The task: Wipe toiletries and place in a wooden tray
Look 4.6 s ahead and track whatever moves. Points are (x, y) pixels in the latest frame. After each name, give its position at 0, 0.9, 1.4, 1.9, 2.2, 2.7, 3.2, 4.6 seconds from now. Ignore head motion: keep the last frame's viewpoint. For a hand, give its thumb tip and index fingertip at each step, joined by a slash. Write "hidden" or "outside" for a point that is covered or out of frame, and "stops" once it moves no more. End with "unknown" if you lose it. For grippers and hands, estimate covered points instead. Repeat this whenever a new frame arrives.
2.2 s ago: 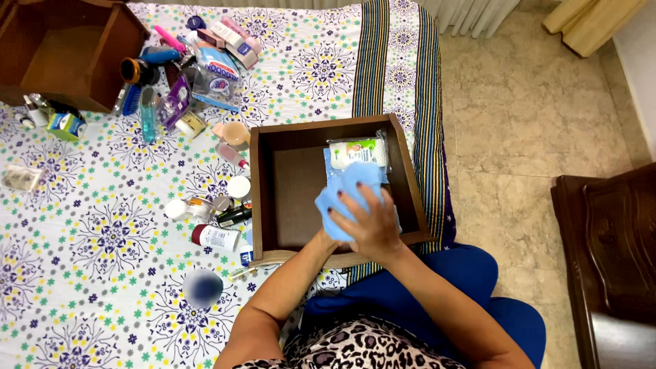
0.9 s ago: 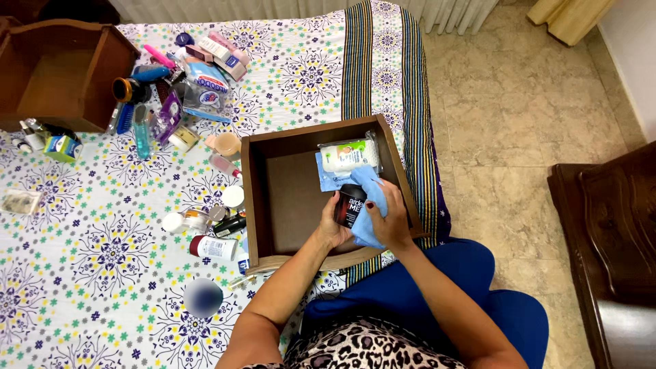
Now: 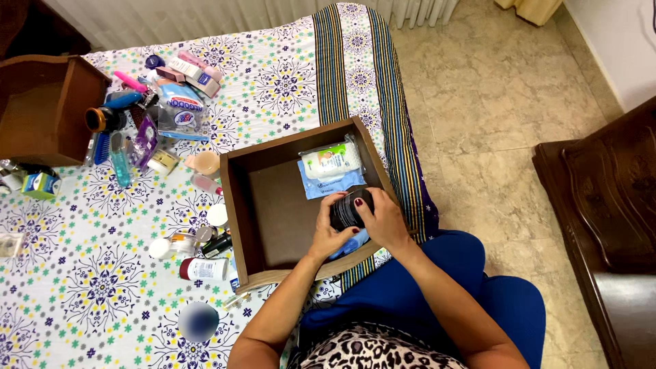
black cream jar: (345, 213) (344, 217) (341, 218) (331, 219) (329, 214) (332, 211) (347, 204) (349, 211)
black jar lid: (361, 204) (350, 208) (373, 199) (383, 199) (375, 207) (369, 207) (365, 204) (371, 210)
left hand: (362, 230)/(343, 196) (328, 202)/(347, 205) (325, 195)/(349, 214) (312, 196)/(344, 199) (310, 190)/(341, 201) (311, 191)/(349, 205) (342, 213)/(341, 184) (350, 222)/(351, 193)
right hand: (357, 200)/(363, 192) (340, 226)/(353, 194) (360, 232)/(360, 185) (393, 207)/(382, 174) (380, 220)/(377, 182) (362, 228)/(369, 186) (360, 224)/(371, 182) (365, 230)/(370, 191)

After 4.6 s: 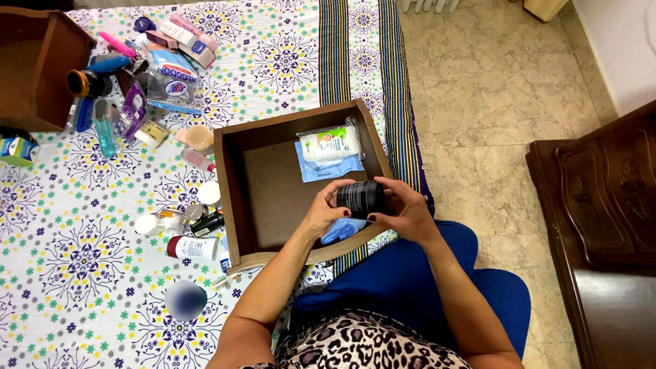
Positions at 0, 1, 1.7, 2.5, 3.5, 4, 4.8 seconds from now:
light blue cloth: (343, 230) (343, 230) (343, 230) (343, 230) (338, 228) (344, 222) (332, 253)
black cream jar: (352, 198) (339, 203) (297, 210) (271, 206) stops
black jar lid: (374, 198) (358, 201) (294, 208) (269, 205) stops
left hand: (351, 209)/(352, 180) (352, 222)/(336, 182) (268, 220)/(263, 211) (267, 221)/(261, 214) (267, 242)/(260, 252) (270, 238)/(264, 246) (300, 275)/(278, 259)
right hand: (367, 218)/(374, 178) (351, 217)/(355, 182) (310, 222)/(283, 200) (303, 215)/(291, 192) (332, 235)/(334, 223) (337, 229)/(344, 215) (329, 270)/(319, 239)

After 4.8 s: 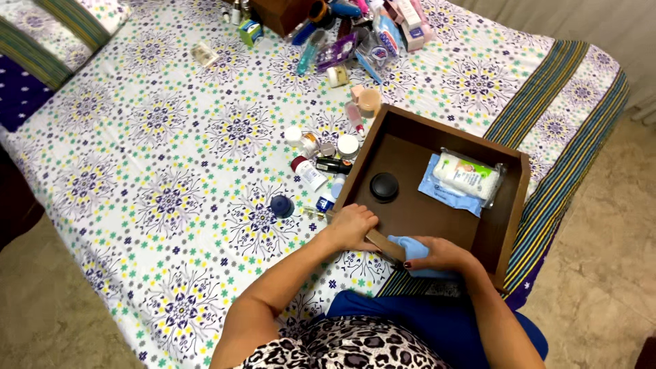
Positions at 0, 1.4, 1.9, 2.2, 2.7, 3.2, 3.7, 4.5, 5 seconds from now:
light blue cloth: (418, 255) (467, 223) (493, 248) (516, 260) (492, 254) (487, 236) (484, 256) (475, 242) (469, 246)
white deodorant with maroon cap: (309, 173) (404, 215) (438, 262) (450, 258) (441, 273) (443, 217) (442, 221) (389, 200) hidden
left hand: (375, 250)/(370, 226) (403, 208)/(418, 201) (443, 220)/(455, 236) (441, 232)/(453, 259) (447, 238)/(455, 269) (455, 211)/(457, 227) (428, 207)/(449, 208) (385, 205)/(396, 190) (362, 216)/(370, 209)
right hand: (401, 266)/(405, 239) (462, 233)/(457, 234) (458, 244)/(472, 211) (493, 233)/(475, 233) (461, 241)/(460, 222) (443, 249)/(452, 223) (477, 233)/(466, 235) (467, 227)/(476, 224) (464, 227)/(471, 222)

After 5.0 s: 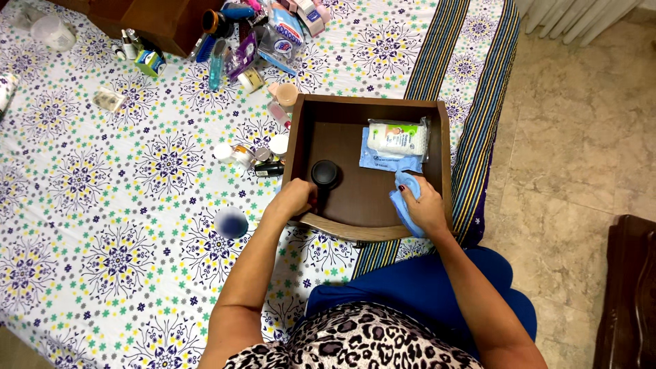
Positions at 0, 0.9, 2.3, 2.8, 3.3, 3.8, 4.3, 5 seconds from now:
slim black bottle: (270, 169) (270, 169) (270, 169) (270, 169) (270, 169) (270, 169) (275, 170) (357, 173)
left hand: (310, 207)/(316, 198) (336, 191)/(337, 170) (292, 156)/(295, 149) (328, 181)/(330, 180) (326, 188)/(322, 175) (270, 175)/(266, 161) (265, 175)/(267, 164) (352, 170)/(354, 164)

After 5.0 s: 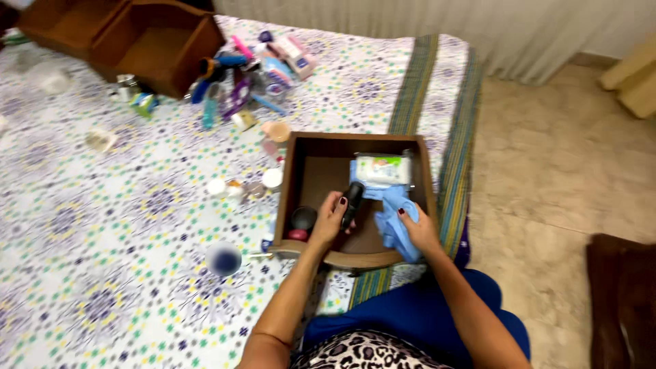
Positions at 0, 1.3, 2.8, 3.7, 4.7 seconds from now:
light blue cloth: (396, 222) (388, 221) (382, 227) (387, 230) (390, 233)
slim black bottle: (351, 204) (369, 220) hidden (304, 199) (304, 199)
left hand: (346, 201)/(347, 196) (381, 226)/(379, 227) (317, 202)/(308, 190) (344, 266)/(339, 249) outside/(392, 362)
right hand: (396, 212)/(399, 205) (384, 195)/(382, 205) (380, 210)/(384, 207) (383, 214)/(389, 210) (389, 214)/(393, 209)

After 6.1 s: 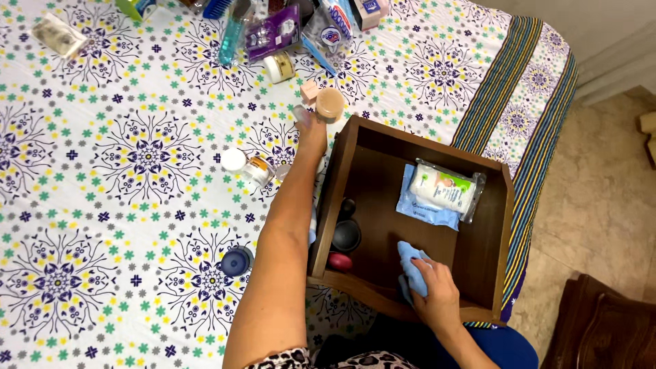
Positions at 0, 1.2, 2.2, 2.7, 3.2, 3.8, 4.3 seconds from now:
light blue cloth: (412, 269) (448, 317) (536, 354) (521, 333) (491, 313) (481, 316) (474, 312)
pink spray bottle: (302, 116) (440, 283) (496, 327) (529, 352) (519, 341) outside (519, 367)
left hand: (311, 136)/(322, 115) (431, 282)/(433, 276) (486, 336)/(492, 330) (517, 360)/(515, 362) (518, 366)/(514, 356) outside/(512, 356) outside/(509, 352)
right hand: (419, 286)/(414, 260) (447, 315)/(471, 281) (539, 349)/(563, 324) (536, 346)/(527, 316) (495, 334)/(496, 314) (495, 325)/(497, 317) (504, 320)/(498, 320)

